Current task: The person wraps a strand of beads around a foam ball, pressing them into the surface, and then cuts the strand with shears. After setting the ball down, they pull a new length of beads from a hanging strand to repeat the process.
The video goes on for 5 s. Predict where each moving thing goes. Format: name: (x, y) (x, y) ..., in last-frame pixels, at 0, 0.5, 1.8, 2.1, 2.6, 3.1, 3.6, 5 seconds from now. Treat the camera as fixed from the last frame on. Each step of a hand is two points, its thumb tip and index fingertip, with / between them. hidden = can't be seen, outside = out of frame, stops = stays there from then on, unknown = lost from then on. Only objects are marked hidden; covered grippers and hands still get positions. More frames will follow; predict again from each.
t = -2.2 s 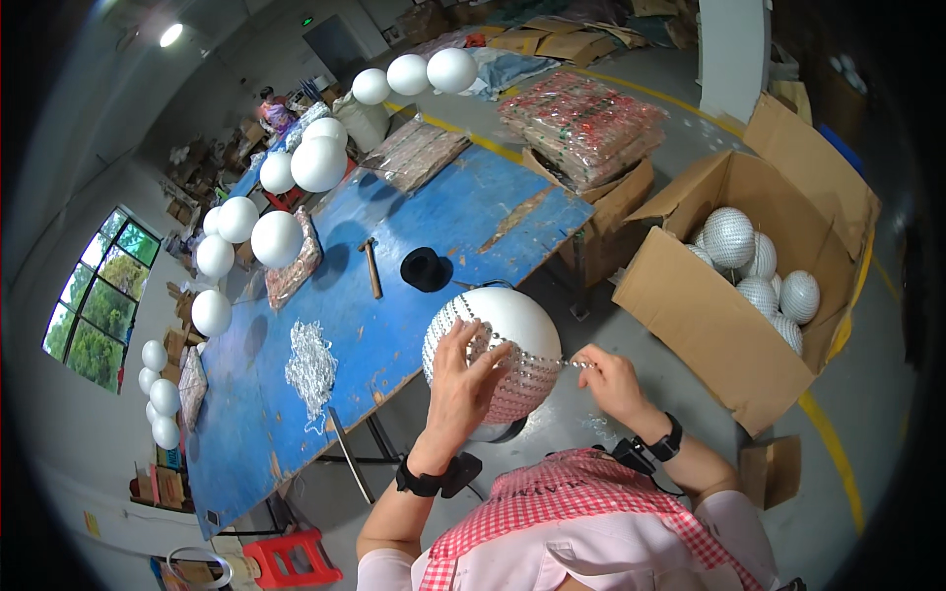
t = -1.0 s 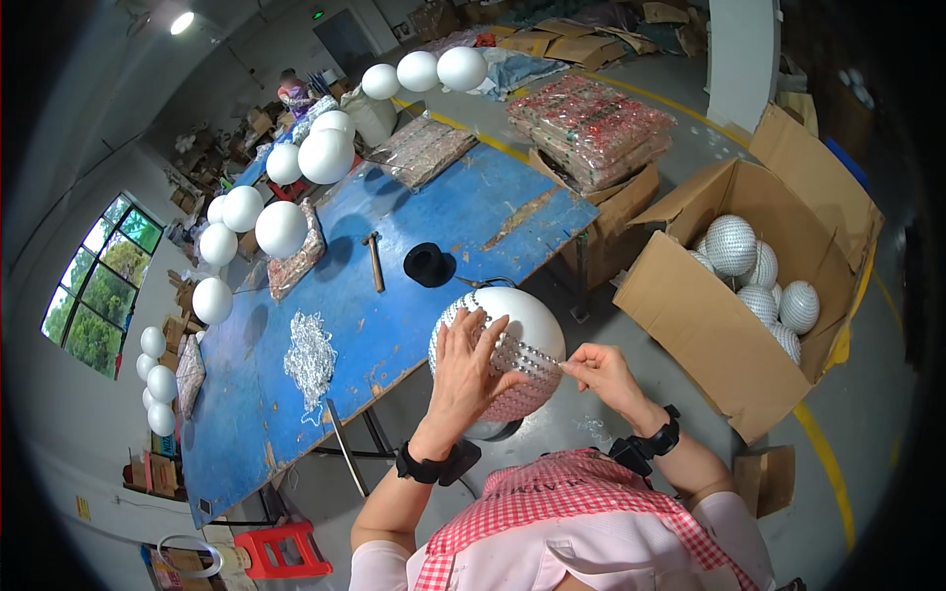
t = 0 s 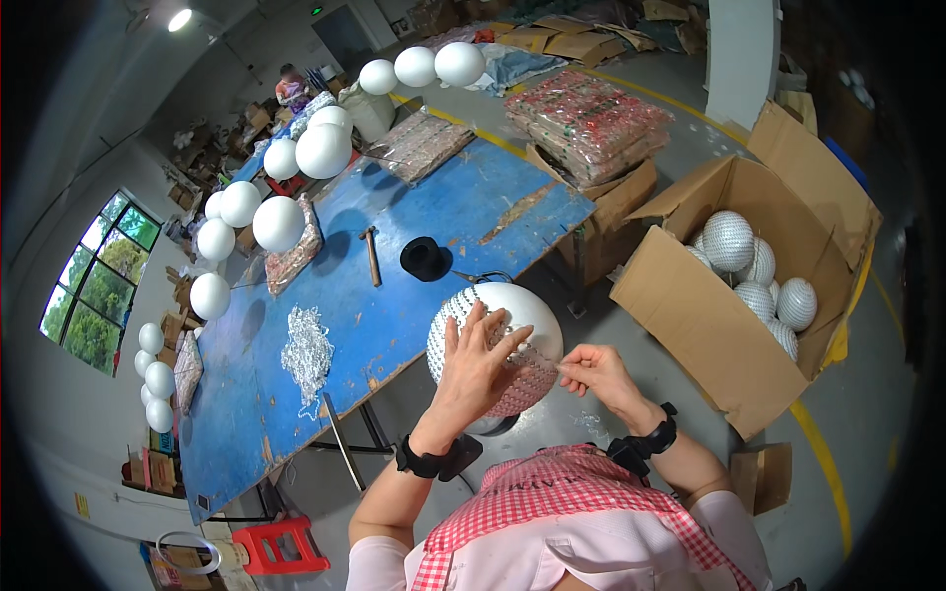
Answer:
left hand: (510, 361)/(528, 338) (503, 370)/(537, 350) (513, 375)/(536, 357) (498, 379)/(536, 359) (518, 385)/(540, 361) (517, 384)/(541, 361) (520, 384)/(540, 361) (513, 381)/(531, 355)

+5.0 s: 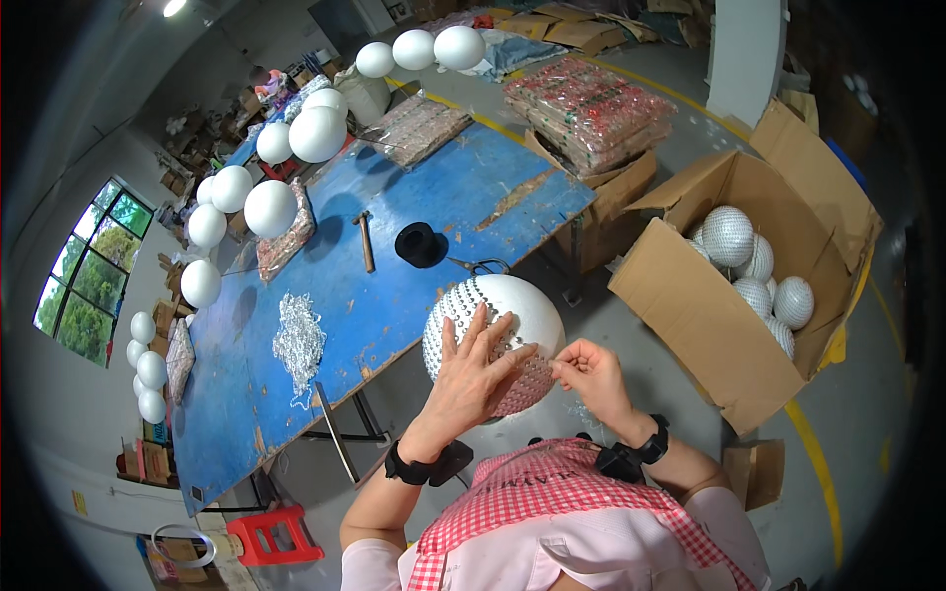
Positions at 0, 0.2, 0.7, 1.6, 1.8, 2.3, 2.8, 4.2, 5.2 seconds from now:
left hand: (515, 377)/(535, 350) (513, 382)/(539, 357) (503, 377)/(535, 355) (499, 365)/(528, 340) (500, 364)/(523, 331) (505, 358)/(523, 324) (474, 341)/(488, 302) (500, 360)/(512, 322) (509, 411)/(495, 359)
right hand: (554, 366)/(556, 366) (553, 366)/(556, 363) (562, 373)/(555, 363) (558, 368)/(558, 360) (552, 370)/(555, 364) (553, 366)/(555, 361) (555, 355)/(559, 350) (554, 368)/(559, 367) (701, 572)/(702, 570)

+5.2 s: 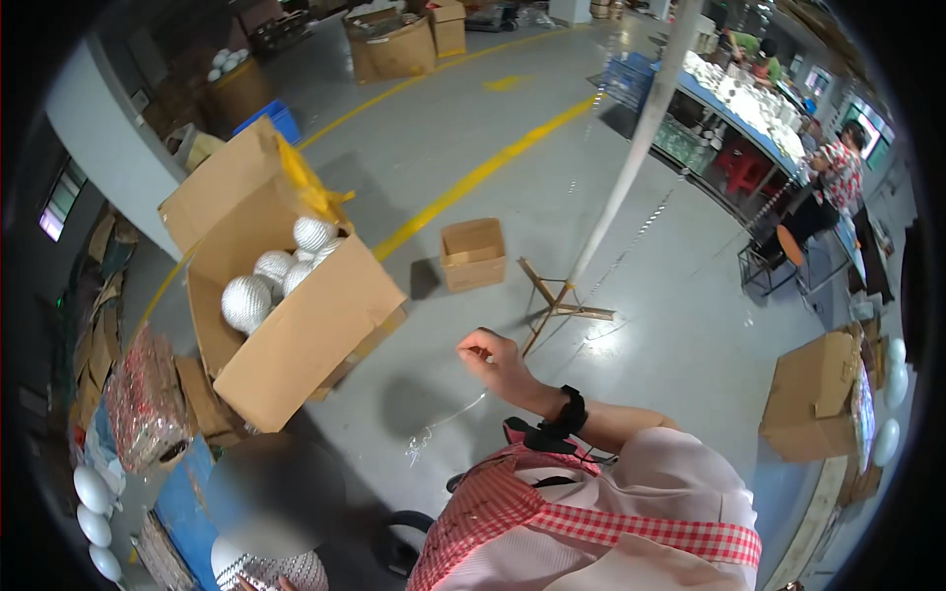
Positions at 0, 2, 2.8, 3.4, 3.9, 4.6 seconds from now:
silver bead strand: hidden hidden (439, 396) (412, 424) (463, 397) (399, 464)
left hand: (287, 570)/(243, 574) (540, 424)/(540, 364) (409, 443)/(413, 438) (388, 450)/(389, 448) (399, 520)/(406, 516) (397, 486)/(400, 488)

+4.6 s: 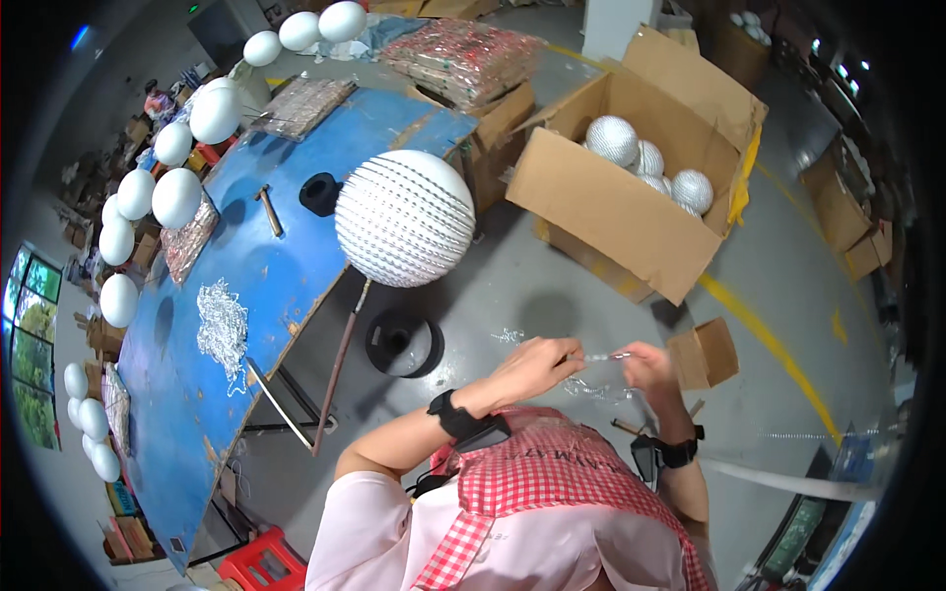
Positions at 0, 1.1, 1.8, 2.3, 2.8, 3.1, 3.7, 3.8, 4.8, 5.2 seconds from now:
silver bead strand: (597, 358) (463, 278) (494, 261) (517, 233) (469, 203) (462, 197) (459, 201) (458, 202) (451, 203) (446, 198)
left hand: (582, 362)/(573, 362) (424, 308)/(435, 302) (485, 261)/(487, 259) (428, 244)/(432, 196) (425, 225)/(430, 194) stops
right hand: (622, 363)/(611, 356) (532, 310)/(515, 282) (500, 258)/(498, 267) (498, 211)/(495, 216) (464, 193)/(459, 189) (457, 190)/(454, 185) (456, 203)/(455, 201) (455, 203)/(455, 201) (456, 210)/(459, 210) (461, 206)/(457, 196)

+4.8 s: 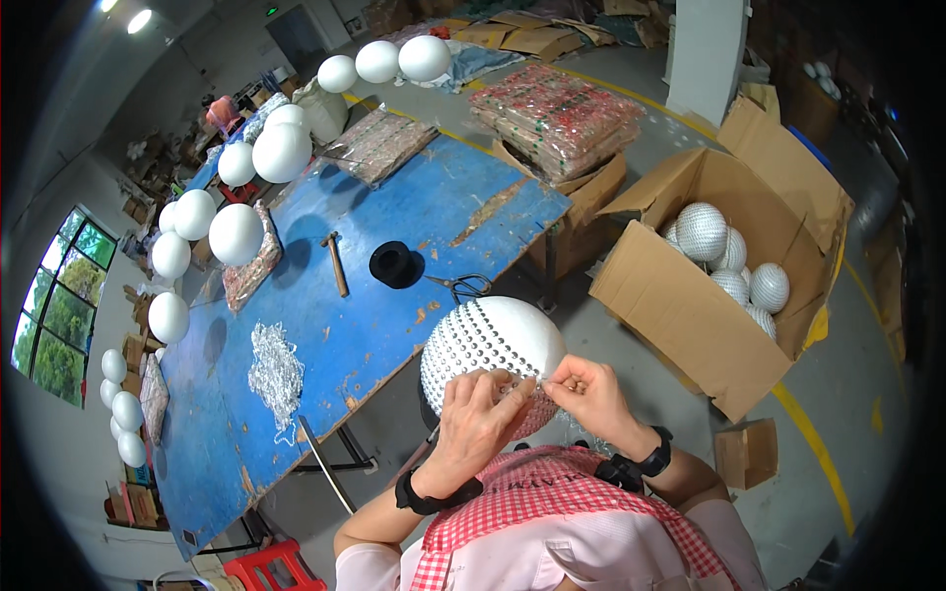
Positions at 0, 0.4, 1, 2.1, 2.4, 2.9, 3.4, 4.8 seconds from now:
left hand: (522, 407)/(532, 381) (521, 406)/(532, 378) (528, 402)/(543, 373) (506, 399)/(531, 373) (507, 405)/(532, 379) (515, 416)/(541, 382) (509, 409)/(535, 377) (495, 396)/(519, 360)
right hand: (550, 388)/(553, 388) (556, 388)/(554, 380) (563, 396)/(557, 372) (577, 403)/(575, 400) (570, 400)/(568, 398) (568, 402)/(566, 404) (563, 388)/(566, 389) (580, 401)/(558, 383)

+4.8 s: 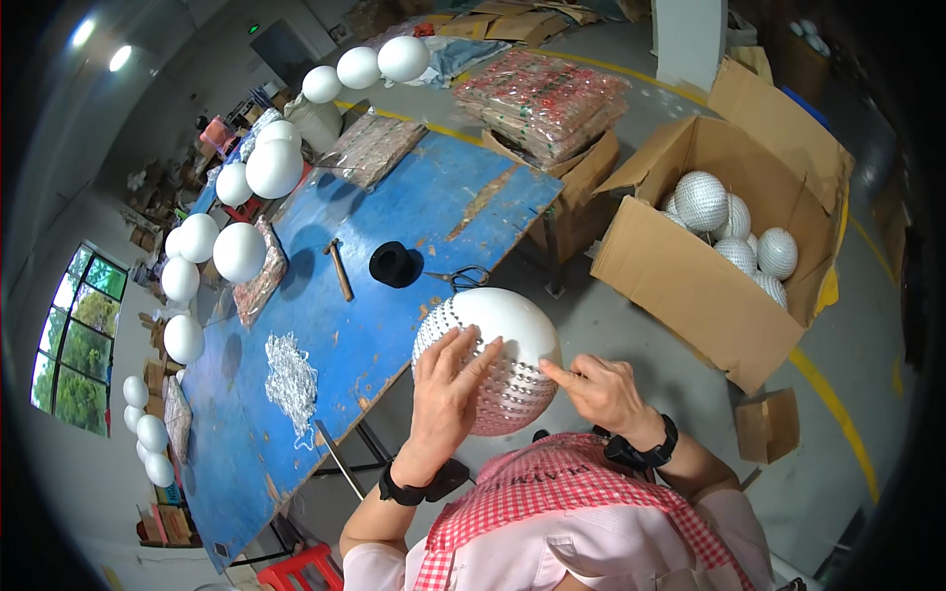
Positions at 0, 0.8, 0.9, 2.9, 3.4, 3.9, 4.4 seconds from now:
white foam ball with rows of silver beads: (486, 361) (470, 368) (469, 368) (461, 363) (462, 360) (448, 358) (451, 355)
silver bead strand: (537, 368) (533, 367) (532, 367) (527, 356) (519, 347) (538, 341) (521, 339)
left hand: (482, 384)/(499, 347) (498, 390)/(506, 360) (498, 390)/(506, 359) (484, 370)/(487, 335) (483, 366)/(495, 340) (470, 355)/(471, 321) (480, 360)/(485, 325)
right hand: (571, 384)/(545, 367) (550, 382)/(537, 366) (553, 379)/(537, 365) (548, 366)/(537, 356) (548, 359)/(528, 347) (552, 353)/(555, 348) (532, 351)/(529, 348)

